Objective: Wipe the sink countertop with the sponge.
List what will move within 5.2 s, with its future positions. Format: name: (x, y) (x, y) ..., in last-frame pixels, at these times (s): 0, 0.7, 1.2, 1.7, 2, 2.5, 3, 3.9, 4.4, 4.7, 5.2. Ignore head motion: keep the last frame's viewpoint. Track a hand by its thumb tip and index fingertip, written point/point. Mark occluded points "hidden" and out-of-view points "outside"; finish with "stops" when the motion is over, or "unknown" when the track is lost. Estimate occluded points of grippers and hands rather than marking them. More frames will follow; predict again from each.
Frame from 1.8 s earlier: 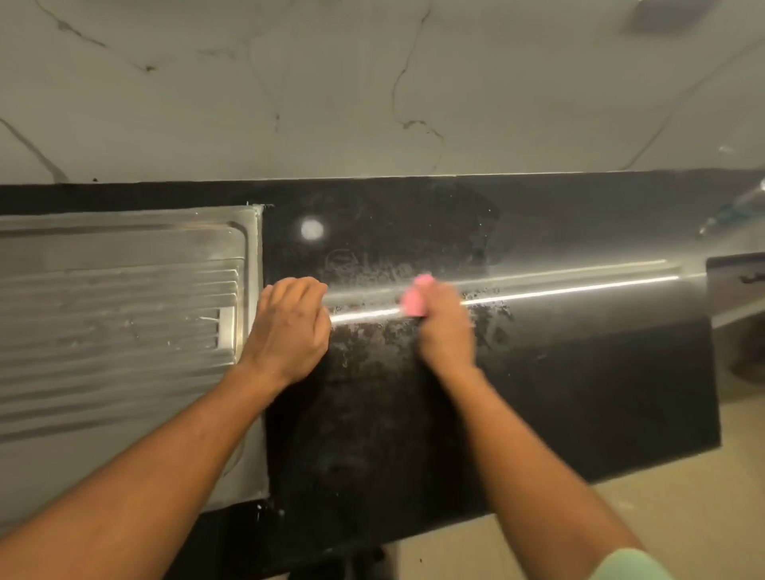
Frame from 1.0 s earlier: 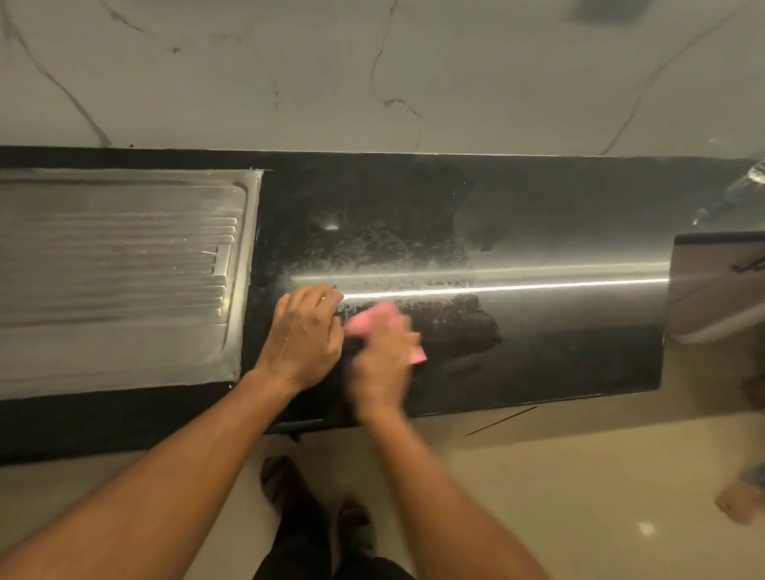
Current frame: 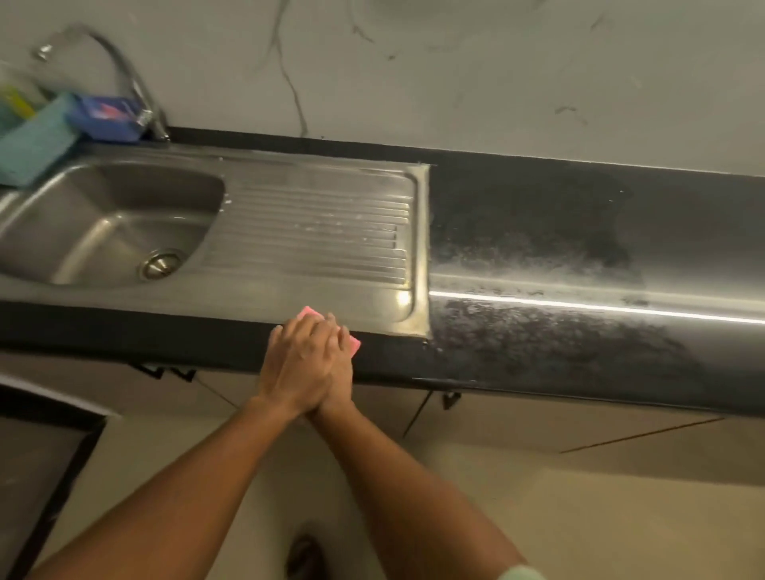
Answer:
pink sponge cloth: (330, 329) (270, 328) (177, 311) outside (19, 278) (375, 250) (329, 257) (386, 191) (283, 222) (199, 205) (372, 167)
left hand: (332, 339)/(329, 340) (213, 313)/(215, 298) (105, 298)/(117, 298) outside outside (106, 242)/(127, 227) (177, 234)/(198, 227) (228, 204)/(230, 200) (203, 198)/(207, 203) (161, 180)/(172, 185) (223, 181)/(231, 187)
right hand: (295, 350)/(305, 318) (312, 346)/(305, 325) (158, 331)/(164, 307) outside (21, 285)/(17, 272) (368, 248)/(384, 231) (310, 252)/(340, 244) (374, 202)/(385, 198) (259, 227)/(287, 210) (171, 194)/(200, 188) (368, 192)/(372, 171)

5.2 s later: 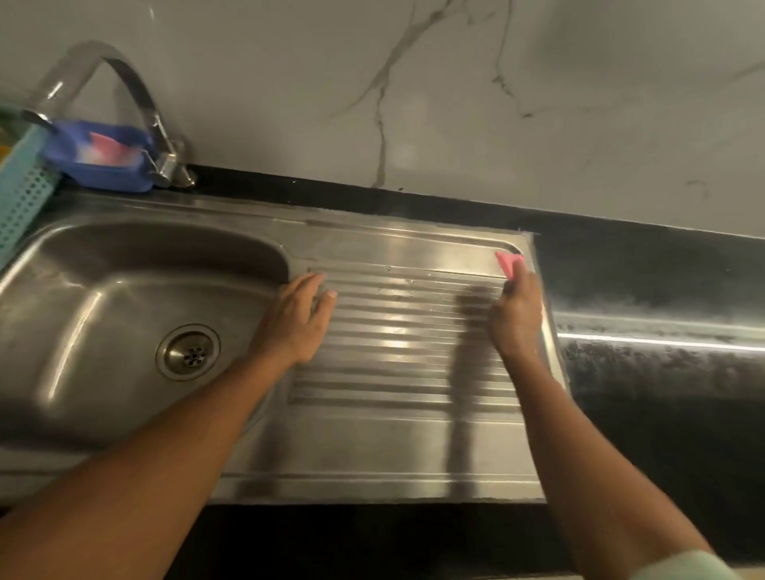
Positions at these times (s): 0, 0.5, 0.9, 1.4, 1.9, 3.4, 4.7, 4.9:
pink sponge cloth: (509, 264) (371, 298) (250, 275) (501, 288) (346, 271) (246, 229) (391, 210) (303, 200)
left hand: (330, 293)/(321, 282) (271, 299)/(268, 285) (220, 284)/(222, 275) (309, 290)/(305, 278) (242, 276)/(240, 262) (187, 307)/(191, 277) (239, 281)/(236, 245) (205, 290)/(202, 254)
right hand: (506, 298)/(506, 268) (345, 305)/(368, 282) (254, 289)/(279, 267) (483, 302)/(496, 278) (320, 278)/(341, 257) (233, 256)/(234, 221) (357, 226)/(377, 195) (276, 217)/(292, 189)

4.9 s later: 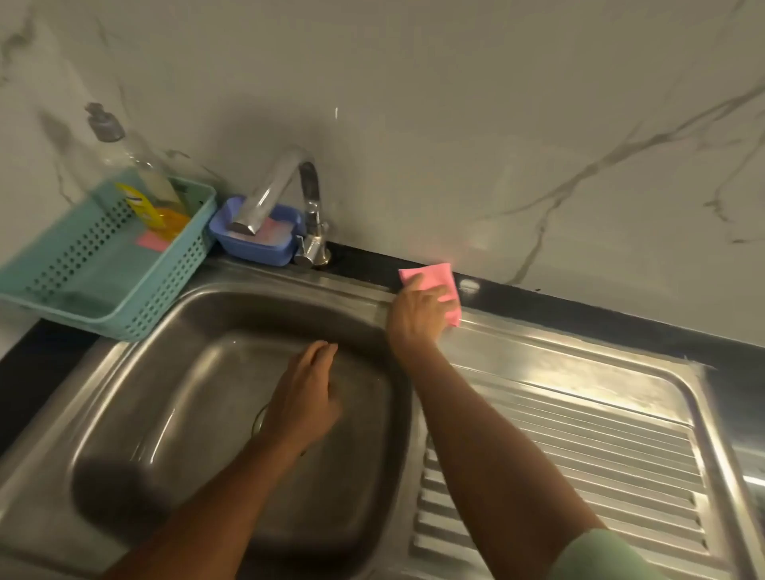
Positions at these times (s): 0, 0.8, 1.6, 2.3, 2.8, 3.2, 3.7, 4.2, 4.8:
pink sponge cloth: (432, 292) (301, 342) (298, 280) (306, 410) (300, 405) (288, 367) hidden hidden (197, 390)
left hand: (327, 384)/(328, 341) (264, 413)/(272, 383) (248, 402)/(249, 369) (306, 421)/(312, 404) (296, 411)/(301, 400) (244, 374)/(252, 363) (196, 365)/(214, 352) (159, 367)/(184, 344) (182, 399)/(186, 351)
right hand: (401, 306)/(421, 278) (333, 343)/(317, 305) (297, 318)/(285, 277) (298, 414)/(296, 412) (300, 377)/(275, 382) (281, 353)/(272, 361) (238, 349)/(230, 389) (207, 313)/(195, 362) (158, 376)/(196, 370)

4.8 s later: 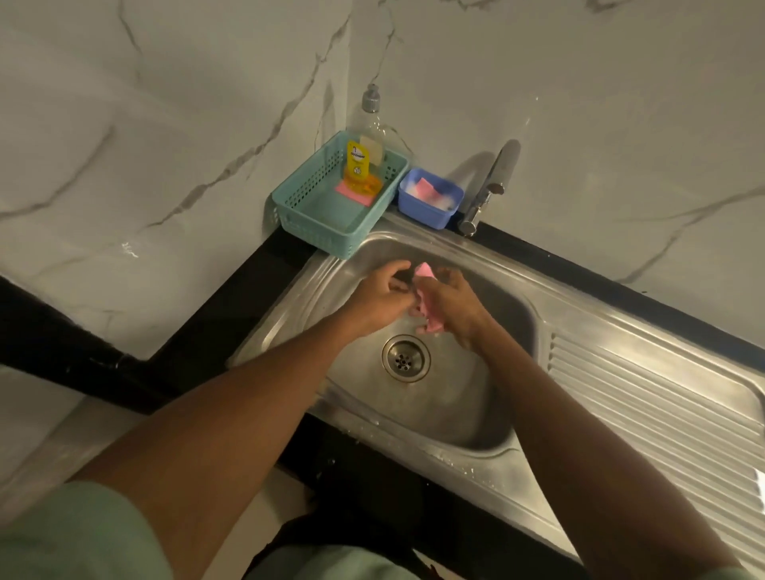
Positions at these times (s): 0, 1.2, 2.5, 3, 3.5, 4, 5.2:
pink sponge cloth: (427, 295) (539, 496) (468, 500) (332, 354) (401, 483) (224, 421) (228, 362)
left hand: (418, 299)/(413, 270) (344, 415)/(358, 392) (312, 394)/(319, 374) (280, 363)/(290, 363) (292, 401)/(305, 393) (271, 387)/(285, 377) (177, 351)/(194, 338)
right hand: (415, 278)/(418, 284) (503, 476)/(535, 464) (432, 459)/(443, 459) (359, 345)/(344, 350) (363, 471)/(405, 447) (171, 454)/(199, 409) (167, 391)/(190, 337)

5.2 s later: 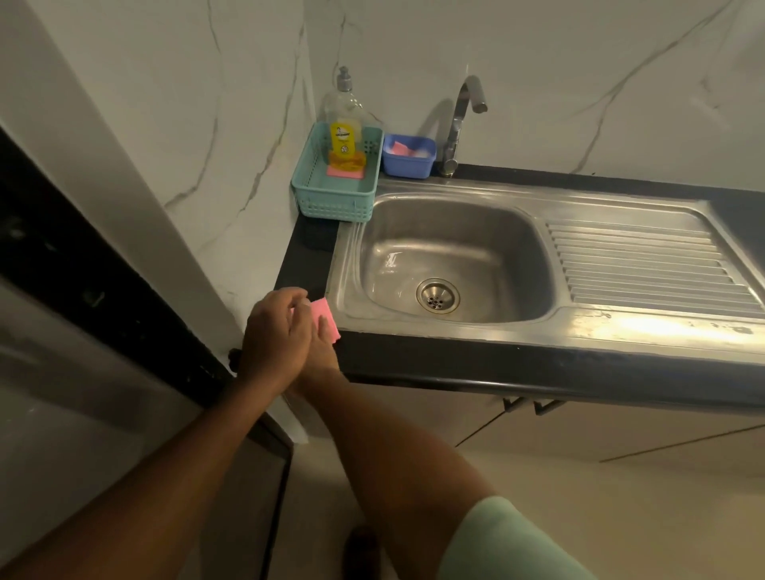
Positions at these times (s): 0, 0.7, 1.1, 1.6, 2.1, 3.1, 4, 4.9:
pink sponge cloth: (320, 321) (493, 336) (501, 309) (509, 284) (458, 252) (444, 256) hidden (475, 132)
left hand: (302, 299)/(304, 291) (403, 300)/(406, 302) (373, 262)/(375, 265) (445, 255)/(446, 255) (457, 248)/(466, 252) (429, 265)/(436, 259) (421, 271)/(422, 264) (414, 254)/(421, 248)
right hand: (281, 362)/(281, 311) (466, 335)/(471, 313) (359, 311)/(356, 297) (494, 273)/(485, 279) (462, 239)/(425, 257) (439, 258)/(434, 258) (440, 226)/(443, 242) (463, 131)/(462, 142)

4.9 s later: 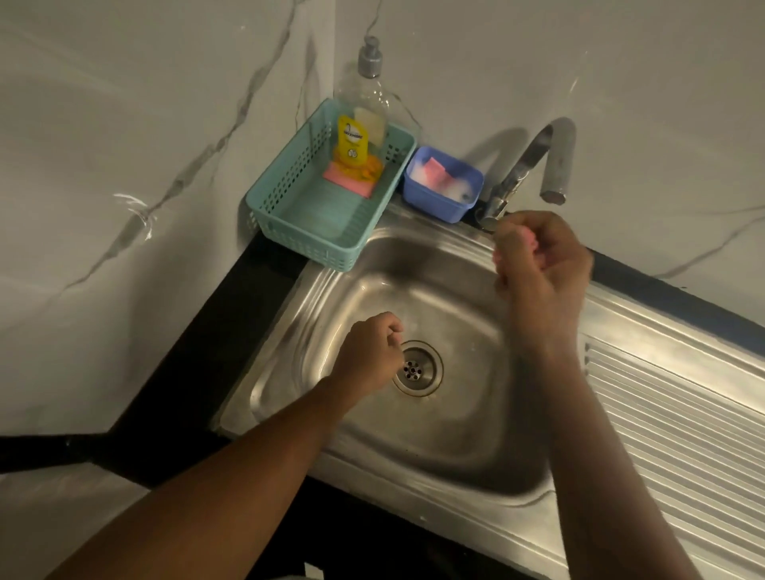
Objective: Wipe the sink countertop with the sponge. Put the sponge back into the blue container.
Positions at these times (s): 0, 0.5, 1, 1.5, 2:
pink sponge cloth: (524, 243) (415, 364) (423, 356) (401, 236) (323, 214)
left hand: (386, 343)/(400, 335) (412, 355)/(403, 345) (412, 362)/(401, 342) (362, 207)/(363, 197) (292, 166)/(302, 156)
right hand: (506, 233)/(497, 248) (444, 340)/(398, 345) (435, 362)/(429, 356) (424, 253)/(447, 232) (355, 198)/(352, 198)

